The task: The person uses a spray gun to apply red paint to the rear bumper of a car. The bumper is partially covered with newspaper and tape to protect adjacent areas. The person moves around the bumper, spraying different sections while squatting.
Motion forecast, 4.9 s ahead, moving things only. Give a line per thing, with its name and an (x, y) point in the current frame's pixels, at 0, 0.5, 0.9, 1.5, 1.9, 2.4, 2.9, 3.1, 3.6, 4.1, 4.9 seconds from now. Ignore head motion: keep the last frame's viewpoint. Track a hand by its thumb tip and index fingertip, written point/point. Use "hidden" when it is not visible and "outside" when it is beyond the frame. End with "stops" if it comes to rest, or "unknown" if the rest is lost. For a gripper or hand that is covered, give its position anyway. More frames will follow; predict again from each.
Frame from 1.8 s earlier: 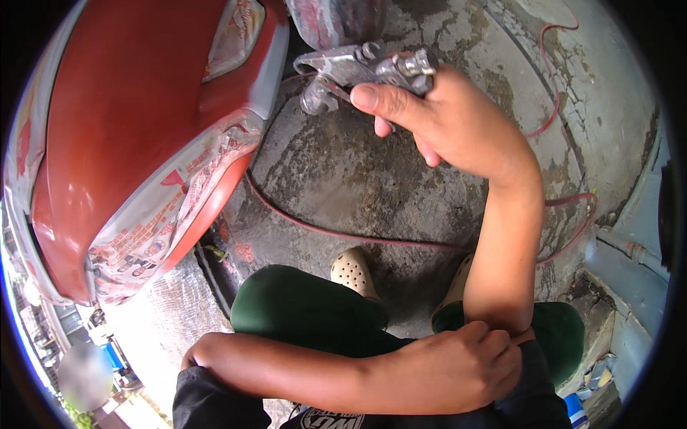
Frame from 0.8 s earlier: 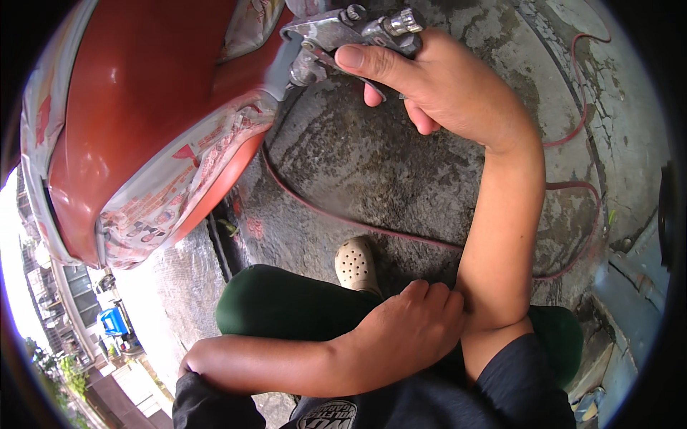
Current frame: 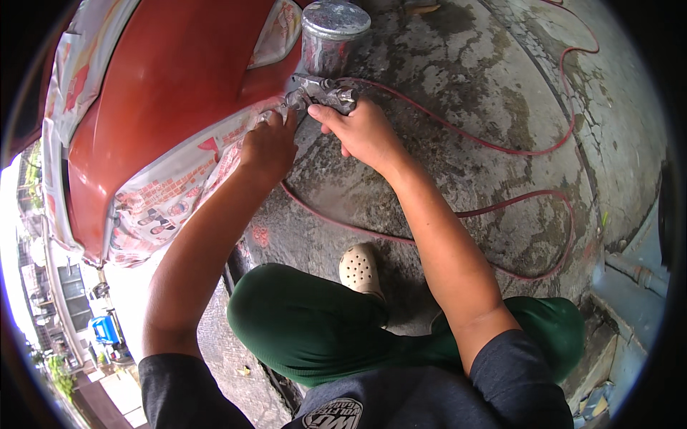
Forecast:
metal spray gun with paint cup: (326, 73) (342, 63) (343, 63) (343, 62) (342, 67) (344, 77) (364, 102) (358, 105) (363, 115) (345, 126) (346, 131)
left hand: (296, 147)/(289, 106) (293, 139)/(278, 108) (290, 133)/(274, 104) (287, 138)/(268, 110) (289, 135)/(273, 109) (362, 189)/(363, 187) (391, 206)/(389, 208) (382, 209)/(382, 211) (381, 208)/(396, 200) (386, 203)/(399, 195) (380, 196)/(394, 182)
right hand: (311, 110)/(320, 111) (327, 94)/(335, 95) (326, 95)/(336, 96) (327, 94)/(338, 97) (327, 100)/(337, 100) (330, 117)/(339, 119) (341, 154)/(351, 144) (333, 161)/(345, 150) (332, 171)/(345, 156) (323, 186)/(338, 158) (327, 181)/(334, 156)

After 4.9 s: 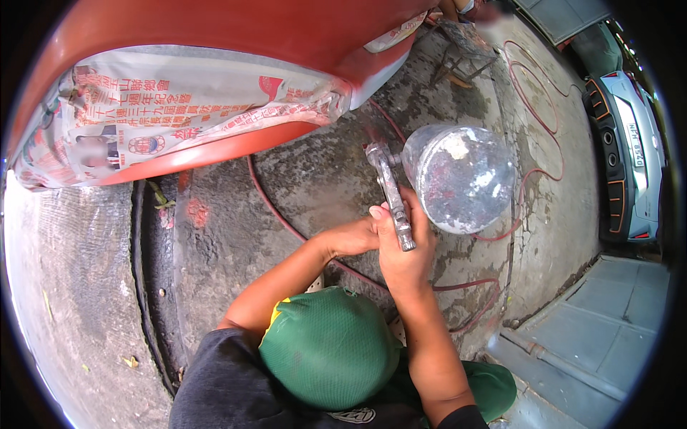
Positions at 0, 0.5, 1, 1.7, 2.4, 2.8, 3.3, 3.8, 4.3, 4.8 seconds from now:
metal spray gun with paint cup: (427, 180) (425, 183) (412, 186) (396, 191) (419, 210) (416, 202) (434, 203) (476, 179) (477, 168) (487, 165)
left hand: (399, 242)/(408, 232) (396, 252)/(408, 245) (391, 249)/(396, 242) (371, 239)/(377, 230) (382, 252)/(386, 249) (390, 254)/(395, 242) (393, 254)/(397, 245) (332, 262)/(332, 266) outside/(470, 414) (480, 412)/(480, 402)
right hand: (376, 213)/(396, 193) (373, 217)/(394, 197) (368, 216)/(387, 198) (354, 214)/(365, 205) (368, 233)/(386, 214) (371, 233)/(379, 223) (374, 234)/(401, 208) (438, 223)/(436, 209) (447, 221)/(436, 200) (454, 201)/(447, 193)

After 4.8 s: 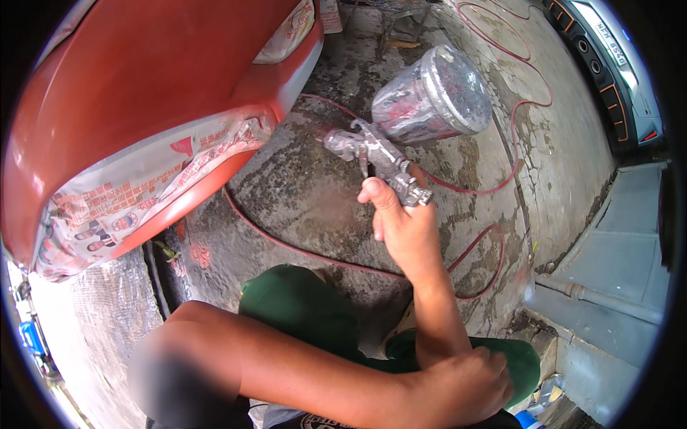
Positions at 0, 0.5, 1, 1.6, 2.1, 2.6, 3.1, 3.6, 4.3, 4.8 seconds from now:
metal spray gun with paint cup: (399, 127) (407, 32) (393, 32) (409, 16) (400, 23) (396, 24) (411, 20) (423, 23) (411, 49) (435, 42)
left hand: (482, 395)/(482, 384) (458, 216)/(453, 218) (413, 132)/(416, 132) (419, 111)/(423, 110) (426, 123)/(430, 126) (428, 129)/(431, 132) (438, 130)/(440, 135) (452, 136)/(455, 141) (437, 238)/(425, 221) (431, 252)/(421, 233)
right hand: (366, 180)/(370, 172) (401, 64)/(393, 79) (376, 58)/(372, 74) (386, 41)/(392, 50) (391, 48)/(385, 66) (395, 48)/(385, 67) (408, 41)/(392, 62) (411, 51)/(408, 69) (407, 83)/(398, 93) (418, 73)/(414, 85)

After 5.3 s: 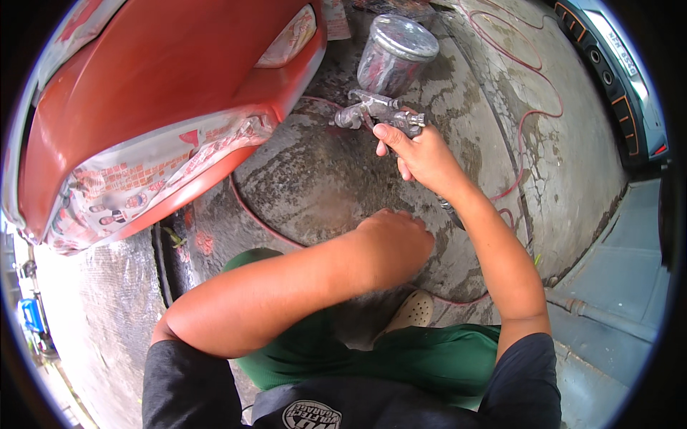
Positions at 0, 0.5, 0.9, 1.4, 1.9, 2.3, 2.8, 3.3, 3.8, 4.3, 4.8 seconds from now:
metal spray gun with paint cup: (384, 92) (379, 139) (356, 150) (379, 135) (388, 114) (399, 93) (384, 125) (399, 96) (412, 92) (405, 73) (405, 61)
left hand: (407, 263)/(412, 243) (473, 339)/(495, 317) (443, 344)/(464, 331) (439, 339)/(457, 327) (429, 317)/(437, 308) (390, 313)/(393, 306) (402, 327)/(406, 319) (393, 321)/(399, 313) (395, 322)/(398, 315) (409, 312)/(408, 307) (395, 298)/(392, 295)
right hand: (379, 125)/(378, 127) (361, 162)/(364, 154) (344, 179)/(344, 172) (360, 157)/(363, 150) (371, 134)/(373, 127) (382, 114)/(385, 110) (377, 155)/(374, 149) (387, 121)/(388, 115) (400, 116)/(400, 111) (400, 99)/(395, 104) (400, 84)/(396, 88)

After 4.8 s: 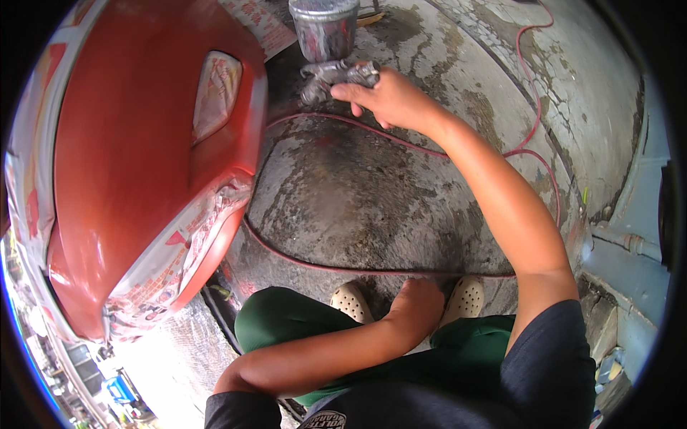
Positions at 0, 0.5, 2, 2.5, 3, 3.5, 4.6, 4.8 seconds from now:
metal spray gun with paint cup: (328, 60) (344, 32) (313, 47) (334, 10) (372, 70) (499, 406) outside outside
left hand: (426, 308)/(424, 305) (424, 309)/(423, 302) (458, 270)/(461, 259) (462, 288)/(464, 278) (501, 318)/(494, 317) outside outside outside
right hand: (333, 93)/(339, 93) (339, 54)/(348, 61) (317, 81)/(341, 82) (327, 51)/(344, 57) (383, 131)/(390, 136) outside/(494, 419) outside outside

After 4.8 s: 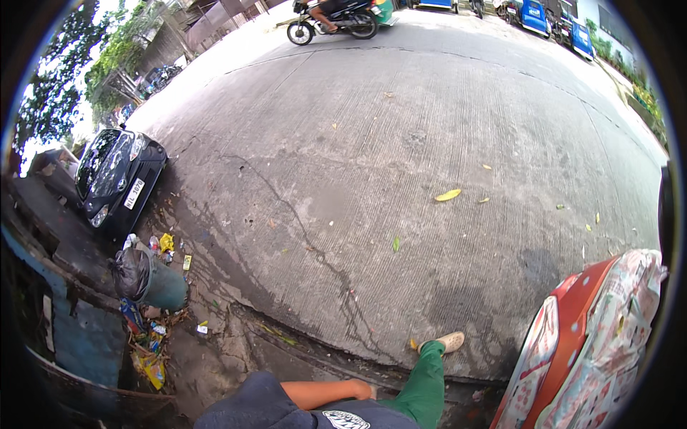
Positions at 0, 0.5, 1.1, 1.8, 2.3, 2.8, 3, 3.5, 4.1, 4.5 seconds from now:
metal spray gun with paint cup: outside (505, 420) (518, 358) (530, 315) (525, 304) (527, 303) (524, 310) (523, 305) (521, 310) (513, 323)
left hand: (375, 401)/(367, 395) (486, 309)/(464, 311) (490, 227)/(477, 206) (479, 314)/(479, 315) (483, 310)/(484, 311) (485, 308)/(486, 309) (484, 308)/(485, 309) (485, 308)/(486, 309) (483, 308)/(483, 309) (480, 307)/(480, 309)
right hand: outside (494, 405)/(482, 408) (520, 341)/(515, 340) (531, 300)/(529, 305) (523, 294)/(523, 300) (526, 292)/(525, 297) (525, 296)/(523, 301) (523, 292)/(522, 297) (522, 298)/(520, 304) (519, 308)/(516, 313)

